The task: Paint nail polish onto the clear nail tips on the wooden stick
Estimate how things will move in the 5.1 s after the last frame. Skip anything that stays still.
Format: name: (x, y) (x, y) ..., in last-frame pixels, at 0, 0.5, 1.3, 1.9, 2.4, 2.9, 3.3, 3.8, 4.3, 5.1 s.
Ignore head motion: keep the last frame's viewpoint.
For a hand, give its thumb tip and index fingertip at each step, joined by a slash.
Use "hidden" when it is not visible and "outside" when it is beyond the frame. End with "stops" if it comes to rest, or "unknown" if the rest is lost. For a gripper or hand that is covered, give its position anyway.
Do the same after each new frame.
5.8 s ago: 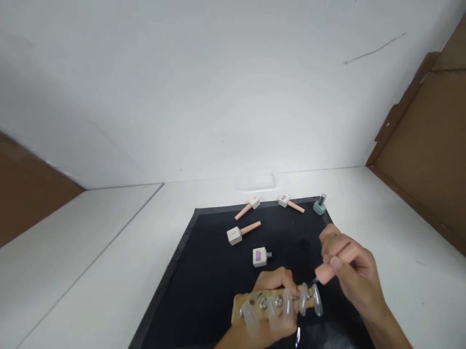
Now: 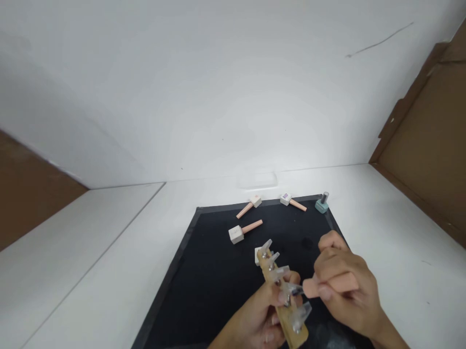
wooden stick with clear nail tips: (280, 294) (280, 293) (278, 293) (277, 292) (279, 294) (281, 292) (282, 289) (283, 288) (283, 294) (284, 320)
peach nail polish brush cap: (331, 285) (333, 286) (339, 284) (335, 281) (324, 284) (333, 281) (333, 280) (330, 276) (333, 275) (345, 281)
left hand: (288, 297)/(287, 299) (289, 293)/(286, 296) (288, 291)/(284, 296) (288, 290)/(283, 295) (289, 294)/(286, 299) (290, 289)/(291, 291) (294, 284)/(290, 289) (290, 283)/(289, 291) (294, 291)/(291, 296) (314, 330)/(294, 324)
right hand: (317, 282)/(320, 297) (325, 286)/(325, 296) (329, 280)/(334, 297) (331, 282)/(327, 297) (319, 290)/(312, 294) (318, 275)/(330, 297) (319, 274)/(325, 292) (317, 270)/(331, 296) (325, 270)/(332, 298) (347, 281)/(348, 304)

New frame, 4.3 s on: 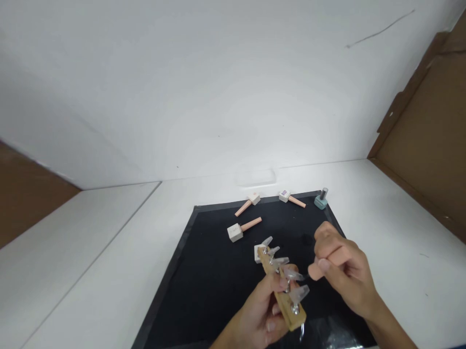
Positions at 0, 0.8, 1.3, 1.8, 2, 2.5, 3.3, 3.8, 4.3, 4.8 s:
wooden stick with clear nail tips: (278, 284) (279, 309) (276, 311) (278, 314) (278, 312) (276, 307) (269, 297) (268, 302) (269, 297) (267, 291)
peach nail polish brush cap: (328, 262) (341, 267) (331, 273) (330, 287) (339, 270) (327, 270) (333, 261) (327, 254) (322, 276) (321, 278)
left hand: (290, 281)/(287, 286) (309, 318)/(290, 314) (307, 308)/(289, 315) (312, 308)/(288, 312) (310, 308)/(290, 309) (300, 304)/(290, 304) (296, 303)/(281, 301) (296, 309)/(282, 306) (297, 296)/(280, 299) (287, 302)/(277, 295)
right hand: (320, 257)/(327, 285) (342, 266)/(344, 290) (328, 272)/(336, 290) (328, 278)/(339, 302) (333, 266)/(342, 290) (319, 261)/(335, 290) (329, 260)/(321, 279) (320, 250)/(320, 273) (321, 280)/(315, 287) (320, 282)/(309, 284)

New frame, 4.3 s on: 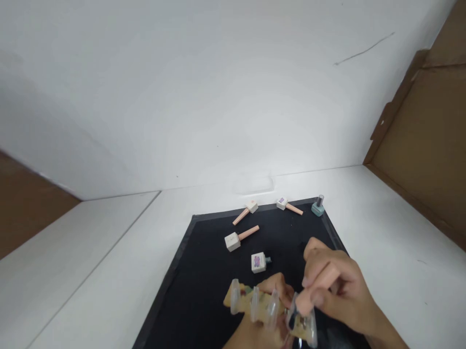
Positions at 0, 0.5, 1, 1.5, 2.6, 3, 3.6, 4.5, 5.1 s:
wooden stick with clear nail tips: (269, 311) (266, 305) (268, 306) (268, 306) (273, 303) (273, 307) (272, 308) (286, 325) outside
peach nail polish brush cap: (318, 288) (317, 290) (317, 281) (318, 279) (327, 282) (318, 285) (318, 291) (360, 284) (399, 320)
left hand: (296, 309)/(279, 313) (286, 315)/(277, 309) (284, 314)/(275, 310) (279, 317)/(275, 314) (285, 316)/(277, 307) (290, 319)/(281, 314) (293, 327)/(281, 316) (316, 335)/(300, 314) outside/(333, 331)
right hand: (316, 292)/(312, 299) (316, 294)/(306, 297) (314, 275)/(308, 287) (314, 274)/(309, 285) (321, 287)/(318, 303) (317, 283)/(315, 299) (317, 288)/(320, 305) (340, 307)/(342, 295) outside/(388, 334)

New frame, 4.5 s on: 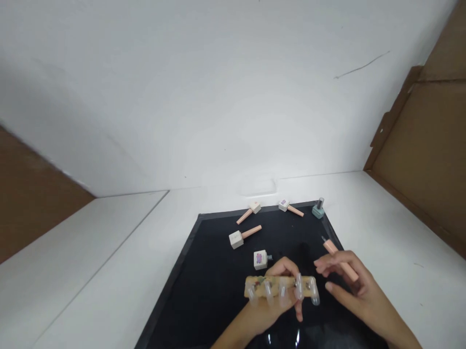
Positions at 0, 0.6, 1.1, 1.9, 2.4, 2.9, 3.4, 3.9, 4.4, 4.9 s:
wooden stick with clear nail tips: (281, 288) (307, 304) (316, 334) (294, 314) (294, 314) (294, 314) (294, 314) (294, 314) (297, 314) (322, 320)
peach nail polish brush cap: (341, 261) (367, 283) (367, 304) (335, 255) (316, 290) (313, 288) (314, 287) (336, 257) (334, 291) (386, 291)
uncapped white polish bottle with purple label: (261, 259) (261, 259) (262, 263) (262, 254) (264, 255) (266, 258) (267, 259) (267, 252) (271, 255) (271, 253)
left hand: (303, 292)/(293, 284) outside/(318, 297) (256, 294)/(252, 284) (263, 286)/(261, 259) (253, 280)/(260, 248) (260, 281)/(265, 250) (261, 287)/(265, 255) (272, 271)/(258, 254) (272, 271)/(266, 257) (255, 253)/(250, 248)
right hand: (325, 278)/(326, 268) (346, 315)/(358, 293) (354, 332)/(359, 313) (339, 254)/(320, 270) (314, 295)/(299, 287) (309, 292)/(295, 291) (311, 290)/(299, 285) (330, 262)/(316, 250) (327, 315)/(322, 309) (360, 313)/(378, 301)

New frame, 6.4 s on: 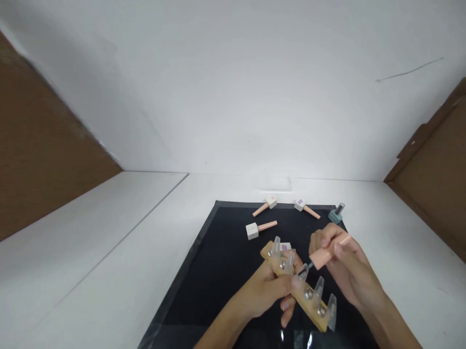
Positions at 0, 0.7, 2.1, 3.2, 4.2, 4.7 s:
wooden stick with clear nail tips: (295, 284) (299, 274) (306, 274) (307, 273) (309, 269) (309, 267)
peach nail polish brush cap: (330, 250) (337, 253) (336, 257) (341, 252) (345, 244) (340, 251)
left hand: (301, 281)/(293, 278) (304, 273)/(296, 276) (313, 294)/(304, 275) (321, 290)/(306, 277) (312, 273)/(307, 271) (311, 268)/(307, 269)
right hand: (334, 241)/(328, 255) (340, 250)/(330, 254) (335, 252)/(336, 264) (336, 244)/(336, 258) (339, 243)/(338, 256) (341, 250)/(337, 260)

